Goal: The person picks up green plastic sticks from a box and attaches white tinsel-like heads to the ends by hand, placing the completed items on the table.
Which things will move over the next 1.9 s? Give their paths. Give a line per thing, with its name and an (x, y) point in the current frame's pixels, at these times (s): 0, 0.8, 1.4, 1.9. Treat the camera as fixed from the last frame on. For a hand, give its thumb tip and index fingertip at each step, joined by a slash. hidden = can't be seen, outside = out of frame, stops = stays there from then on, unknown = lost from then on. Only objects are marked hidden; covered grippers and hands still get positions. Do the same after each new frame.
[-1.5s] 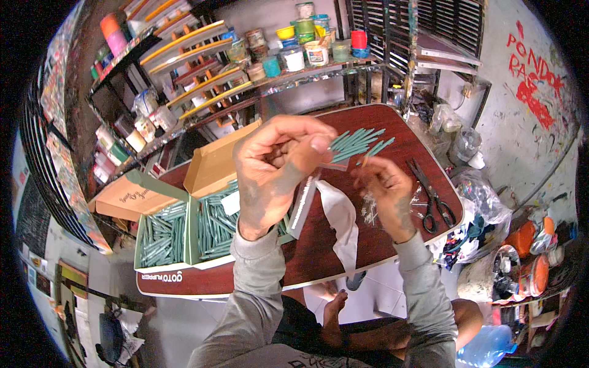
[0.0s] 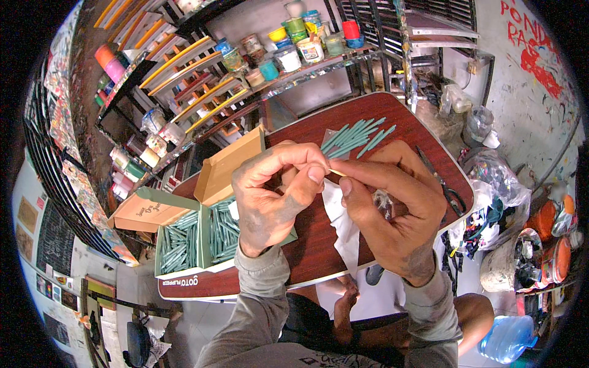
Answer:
thin wooden toothpick: (337, 173) (337, 178) (346, 167) (346, 166)
left hand: (317, 168)/(319, 161) (316, 172)/(320, 165) (318, 152)/(331, 160) (322, 156)/(332, 158)
right hand: (352, 184)/(345, 162) (351, 189)/(344, 164) (357, 180)/(353, 154) (357, 178)/(353, 154)

